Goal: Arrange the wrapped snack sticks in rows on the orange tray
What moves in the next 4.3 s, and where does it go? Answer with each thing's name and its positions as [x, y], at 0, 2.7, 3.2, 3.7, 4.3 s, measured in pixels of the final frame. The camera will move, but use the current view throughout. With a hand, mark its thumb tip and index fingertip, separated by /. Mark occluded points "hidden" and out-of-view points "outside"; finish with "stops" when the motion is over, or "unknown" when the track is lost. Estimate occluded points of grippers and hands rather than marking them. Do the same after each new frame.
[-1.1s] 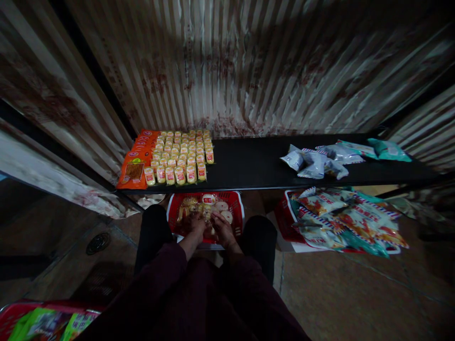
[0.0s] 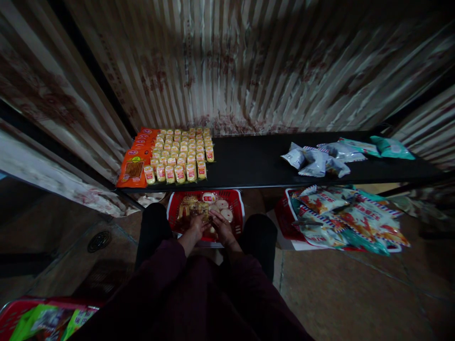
yellow wrapped snack with red label: [207, 217] [215, 210] [216, 208] [217, 203] [221, 188]
left hand: [205, 215]/[205, 213] [211, 219]/[211, 211] [210, 217]/[210, 211] [212, 213]/[213, 207] [217, 199]/[217, 193]

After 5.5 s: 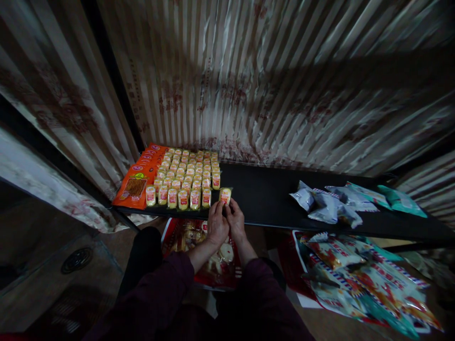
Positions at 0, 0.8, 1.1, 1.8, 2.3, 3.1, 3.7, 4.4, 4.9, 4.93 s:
yellow wrapped snack with red label: [225, 197] [221, 188] [220, 187] stops
left hand: [221, 217]/[223, 202] [222, 209]/[224, 196] [220, 205]/[221, 195] [219, 204]/[219, 194] [219, 204]/[219, 194] [219, 204]/[221, 189] [218, 203]/[219, 190] [223, 201]/[223, 189] [218, 184]/[216, 173] [218, 184]/[216, 173]
right hand: [226, 205]/[227, 197] [222, 196]/[222, 191] [221, 195]/[221, 189] [221, 193]/[220, 188] [221, 194]/[220, 189] [224, 186]/[220, 183] [223, 181]/[219, 179] [230, 174]/[224, 173] [226, 168]/[221, 166] [226, 168]/[220, 166]

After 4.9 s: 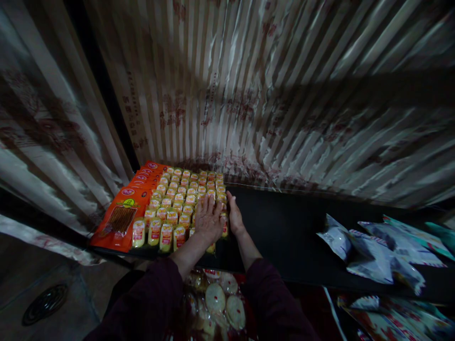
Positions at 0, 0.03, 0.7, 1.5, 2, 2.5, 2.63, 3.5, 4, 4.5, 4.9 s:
left hand: [224, 217]/[221, 202] [224, 217]/[221, 202] [224, 216]/[220, 199] [216, 194]/[211, 184] [217, 189]/[213, 181] [215, 188]/[211, 181] [216, 188]/[212, 181] [220, 264]/[224, 238] [207, 270]/[211, 246] [205, 263]/[210, 242] [205, 266]/[209, 241]
right hand: [234, 196]/[226, 191] [233, 196]/[226, 191] [235, 194]/[229, 189] [228, 182]/[222, 179] [234, 178]/[225, 176] [232, 178]/[222, 177] [234, 179]/[224, 177] [241, 230]/[234, 218] [215, 235]/[224, 219] stops

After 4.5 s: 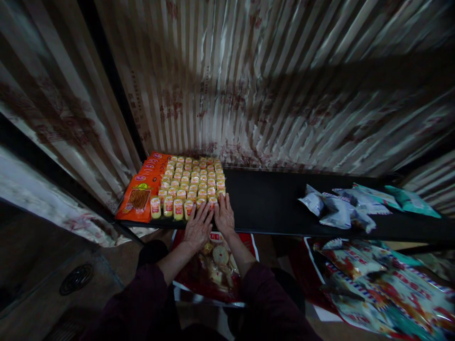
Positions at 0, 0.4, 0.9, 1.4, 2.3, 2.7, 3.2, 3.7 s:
left hand: [213, 225]/[216, 210] [213, 227]/[215, 210] [203, 227]/[202, 209] [176, 215]/[165, 201] [178, 215]/[174, 201] [186, 220]/[184, 204] [190, 219]/[191, 204] [190, 219]/[191, 204]
right hand: [218, 204]/[222, 195] [218, 204]/[222, 194] [215, 210]/[219, 196] [199, 213]/[202, 200] [199, 214]/[200, 201] unknown

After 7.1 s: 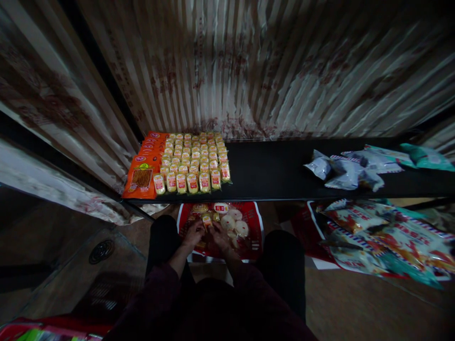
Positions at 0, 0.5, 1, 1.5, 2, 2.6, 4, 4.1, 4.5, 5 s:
yellow wrapped snack with red label: [207, 222] [210, 220] [213, 221] [216, 219] stops
left hand: [203, 230]/[205, 223] [207, 230]/[207, 220] [210, 229]/[210, 219] [213, 227]/[213, 217] [213, 226]/[214, 216] [213, 226]/[215, 220] [217, 223]/[217, 216] [216, 223]/[216, 216] [217, 224]/[216, 217] [218, 227]/[217, 222]

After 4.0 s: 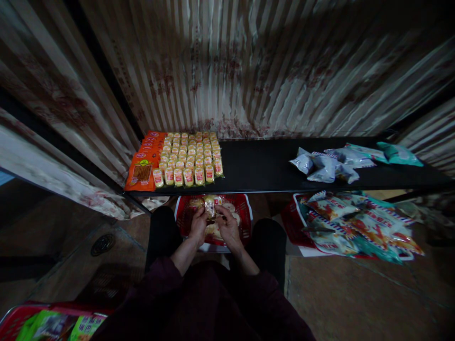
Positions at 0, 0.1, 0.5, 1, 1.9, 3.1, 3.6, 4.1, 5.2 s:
yellow wrapped snack with red label: [210, 207] [210, 207] [210, 207] [210, 207] [215, 208] [217, 206] [219, 203] [224, 196] [225, 172]
left hand: [210, 211]/[210, 206] [209, 211]/[210, 206] [210, 212]/[210, 207] [211, 215]/[210, 211] [214, 213]/[211, 210] [216, 218]/[216, 208] [215, 218]/[216, 206] [219, 211]/[222, 200] [223, 188]/[225, 177]

